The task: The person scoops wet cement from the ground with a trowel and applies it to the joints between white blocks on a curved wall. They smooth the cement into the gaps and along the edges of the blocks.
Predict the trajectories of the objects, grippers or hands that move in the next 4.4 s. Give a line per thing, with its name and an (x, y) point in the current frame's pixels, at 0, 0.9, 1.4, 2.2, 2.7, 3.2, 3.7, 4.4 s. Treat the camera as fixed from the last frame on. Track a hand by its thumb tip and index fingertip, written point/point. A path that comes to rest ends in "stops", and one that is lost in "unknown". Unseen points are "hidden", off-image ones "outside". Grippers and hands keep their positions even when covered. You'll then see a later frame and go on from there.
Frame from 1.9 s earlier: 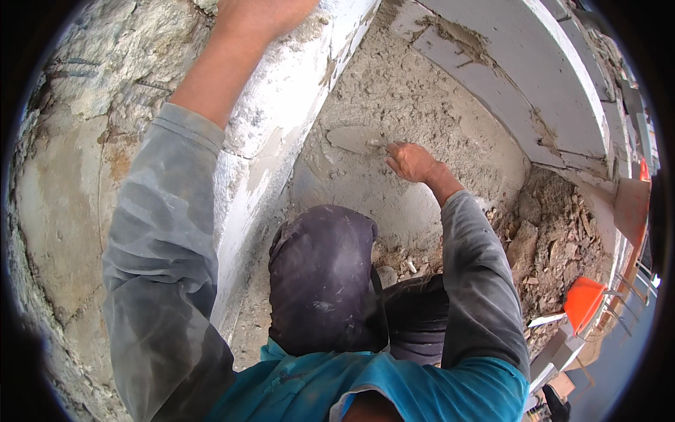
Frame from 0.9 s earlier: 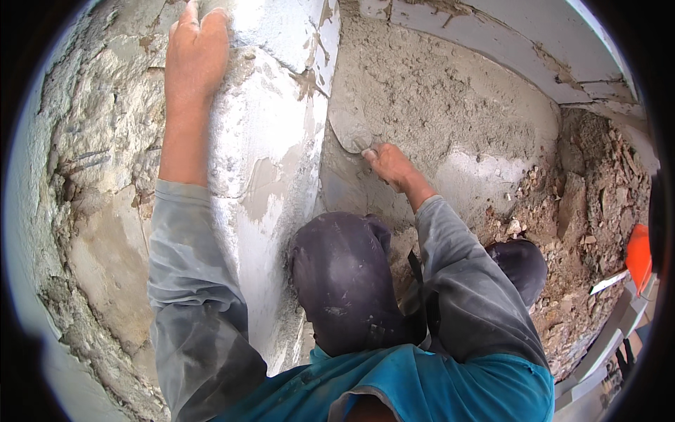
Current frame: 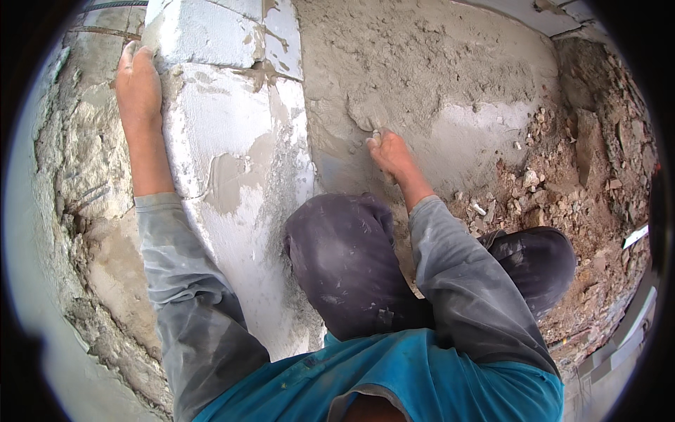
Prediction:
steel trowel with wooden handle: (368, 116) (368, 87) (346, 92) (346, 87) (310, 82) (280, 99) (315, 85) (281, 105)
left hand: (145, 45)/(135, 42) (144, 52)/(126, 51) (146, 51)/(125, 55) unknown
right hand: (371, 140)/(379, 138) (354, 121)/(370, 110) (336, 119)/(341, 120) (342, 124)/(338, 119) (297, 120)/(297, 119) (304, 139)/(289, 135) (306, 139)/(307, 124) (306, 123)/(306, 140)

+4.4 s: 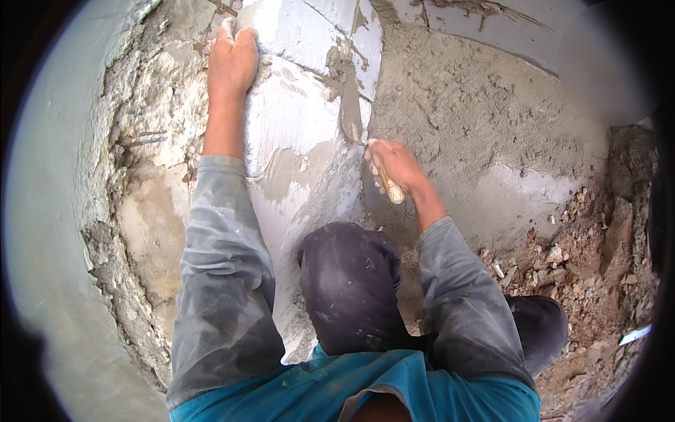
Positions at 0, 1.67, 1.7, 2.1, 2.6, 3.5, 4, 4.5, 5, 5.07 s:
steel trowel with wooden handle: (352, 118) (512, 138) (514, 142) (395, 104) (411, 101) (356, 132) (464, 118) (428, 77) (521, 91) (530, 102)
right hand: (370, 142)/(366, 157) (452, 147)/(462, 143) (440, 146)/(452, 142) (371, 141)/(373, 137) (404, 139)/(394, 132) (368, 163)/(365, 177) (467, 152)/(478, 148) (432, 97)/(440, 96) (529, 108)/(534, 96) (536, 118)/(542, 110)

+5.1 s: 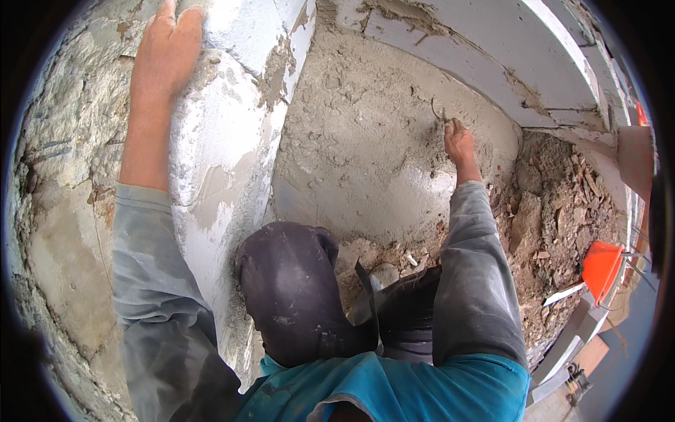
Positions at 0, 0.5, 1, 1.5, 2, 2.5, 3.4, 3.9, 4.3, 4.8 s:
steel trowel with wooden handle: (443, 110) (461, 128) (481, 178) (420, 172) (372, 152) (321, 134) (352, 59) (398, 34) (516, 105) (468, 264)
left hand: (194, 9)/outside (178, 12)/(157, 1) (166, 18)/(155, 3) (183, 7)/outside unknown
right hand: (446, 125)/(453, 117) (460, 148)/(468, 141) (472, 203)/(479, 198) (409, 197)/(418, 187) (342, 237)/(330, 224) (354, 159)/(344, 142) (370, 80)/(371, 67) (421, 72)/(421, 55) (514, 141)/(522, 135) (456, 311)/(464, 304)

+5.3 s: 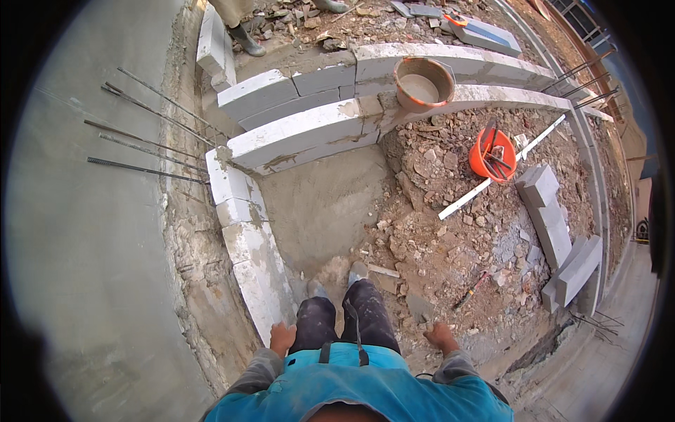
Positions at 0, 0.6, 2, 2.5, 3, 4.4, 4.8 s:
steel trowel with wooden handle: (422, 312) (427, 302) (404, 241) (395, 167) (372, 173) (382, 114) (367, 122)
left hand: (295, 325)/(282, 319) (265, 300)/(262, 291) (246, 318)/(236, 314) (213, 275)/(203, 277) (211, 280)/(200, 283) (303, 149)/(292, 130) (304, 152)/(291, 131)
right hand: (424, 333)/(433, 330) (424, 328)/(431, 323) (402, 267)/(410, 259) (392, 183)/(400, 178) (374, 181)/(377, 182) (388, 126)/(392, 123) (375, 137)/(379, 132)

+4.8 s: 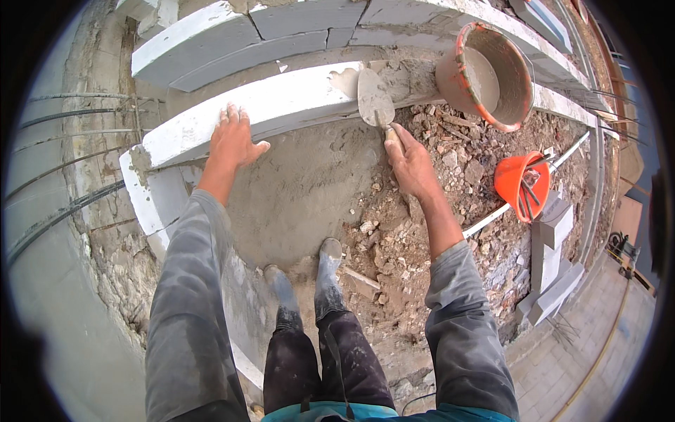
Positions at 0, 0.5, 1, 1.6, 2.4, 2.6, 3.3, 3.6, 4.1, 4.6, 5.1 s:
steel trowel with wooden handle: (378, 109) (366, 193) (355, 180) (369, 152) (390, 102) (359, 118) (404, 85) (385, 93) (375, 118) (379, 126) (316, 92)
left hand: (261, 145)/(239, 108) (257, 137)/(238, 101) (250, 135)/(230, 100) (252, 150)/(235, 109) (260, 151)/(240, 108) stops
right hand: (390, 142)/(393, 127) (366, 216)/(375, 207) (351, 196)/(361, 192) (379, 200)/(385, 181) (398, 137)/(402, 120) (386, 146)/(386, 127) (410, 110)/(416, 99) (387, 125)/(392, 112) (372, 154)/(368, 146) (371, 180)/(383, 157) (363, 129)/(352, 101)

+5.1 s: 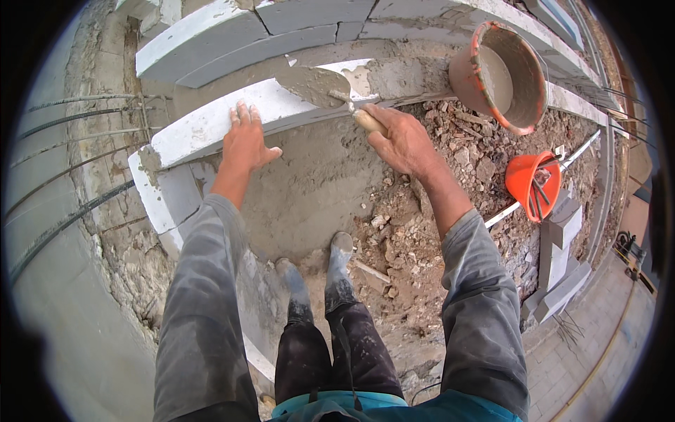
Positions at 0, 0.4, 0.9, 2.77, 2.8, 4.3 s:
steel trowel with wooden handle: (329, 92) (374, 112) (349, 213) (272, 239) (275, 238) (242, 260)
left hand: (273, 150)/(250, 107) (267, 148)/(249, 103) (252, 208)/(231, 179) (240, 328)/(219, 325) (240, 328)/(218, 325) (249, 302)/(220, 308)
right hand: (377, 130)/(366, 101) (371, 134)/(355, 128) (350, 240)/(358, 226) (293, 246)/(287, 235) (299, 247)/(292, 237) (261, 271)/(261, 270)

